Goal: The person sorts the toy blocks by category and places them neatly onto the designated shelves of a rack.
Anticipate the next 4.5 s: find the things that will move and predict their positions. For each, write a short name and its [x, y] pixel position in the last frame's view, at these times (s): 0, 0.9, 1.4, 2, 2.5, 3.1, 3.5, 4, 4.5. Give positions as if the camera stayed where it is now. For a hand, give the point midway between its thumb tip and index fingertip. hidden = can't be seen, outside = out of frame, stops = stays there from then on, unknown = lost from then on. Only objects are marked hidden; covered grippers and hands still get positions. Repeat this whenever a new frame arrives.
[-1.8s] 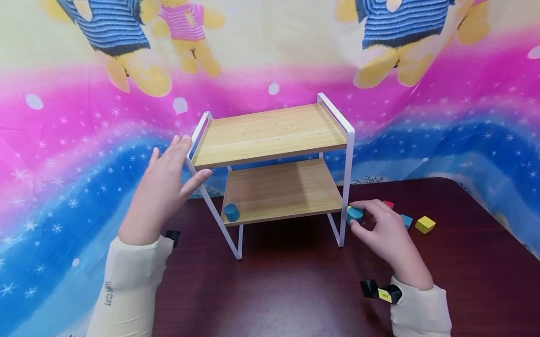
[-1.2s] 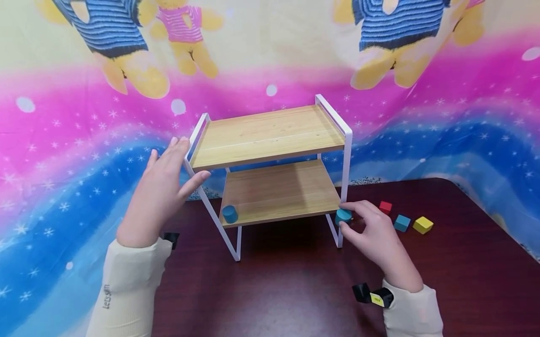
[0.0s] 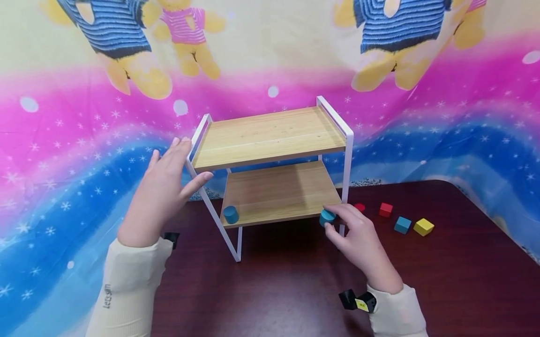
teal cylinder block: [327, 218] [315, 218] [306, 214] [294, 211] [287, 207] [279, 204] [273, 205] [266, 207] [261, 209]
right hand: [328, 217] [316, 216] [307, 214] [295, 211] [287, 207] [279, 205] [273, 207] [265, 208] [261, 209]

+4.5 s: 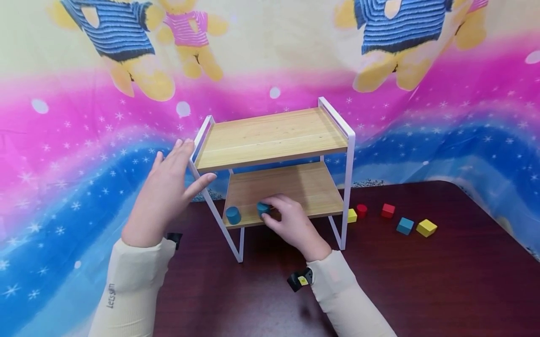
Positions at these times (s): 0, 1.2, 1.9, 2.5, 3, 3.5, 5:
right hand: [263, 210] [263, 212] [265, 210] [275, 210] [288, 213] [307, 217] [353, 199]

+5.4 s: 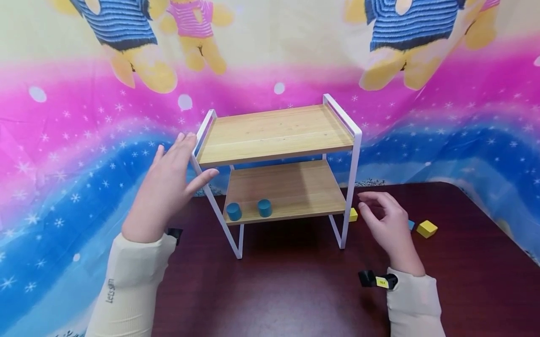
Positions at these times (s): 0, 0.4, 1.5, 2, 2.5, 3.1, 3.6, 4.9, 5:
right hand: [363, 199] [366, 201] [372, 211] [373, 213] [373, 214] [371, 209] [366, 206] stops

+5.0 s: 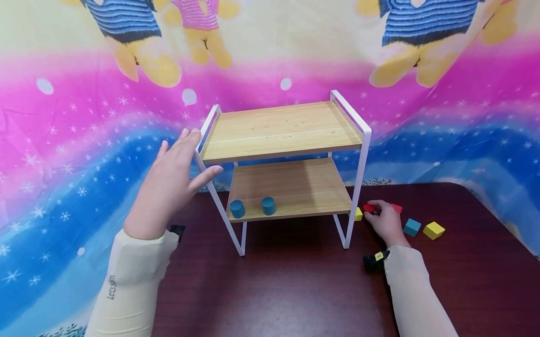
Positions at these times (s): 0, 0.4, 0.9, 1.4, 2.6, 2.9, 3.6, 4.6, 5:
red cylinder block: [369, 209] [369, 212] [370, 214] [372, 210] [377, 203] [378, 201] [382, 199] [371, 200] [357, 203]
right hand: [371, 208] [371, 211] [372, 213] [374, 210] [378, 203] [379, 201] [383, 198] [370, 201] [356, 204]

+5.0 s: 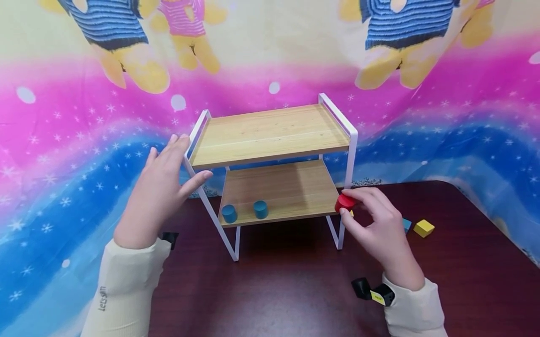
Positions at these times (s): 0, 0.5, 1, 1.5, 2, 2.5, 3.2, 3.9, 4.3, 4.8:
red cylinder block: [345, 203] [332, 206] [324, 206] [313, 205] [308, 203] [304, 204] stops
right hand: [345, 203] [334, 206] [325, 206] [313, 205] [309, 204] [305, 205] [309, 204] [318, 205] [332, 202] [353, 196]

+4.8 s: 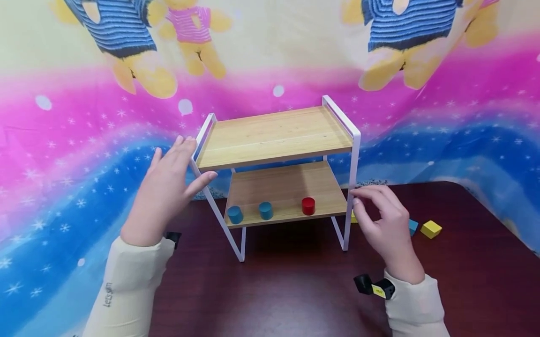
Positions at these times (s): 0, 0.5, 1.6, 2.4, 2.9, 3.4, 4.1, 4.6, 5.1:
right hand: [357, 196] [373, 193] [363, 204] [360, 210] [359, 211] stops

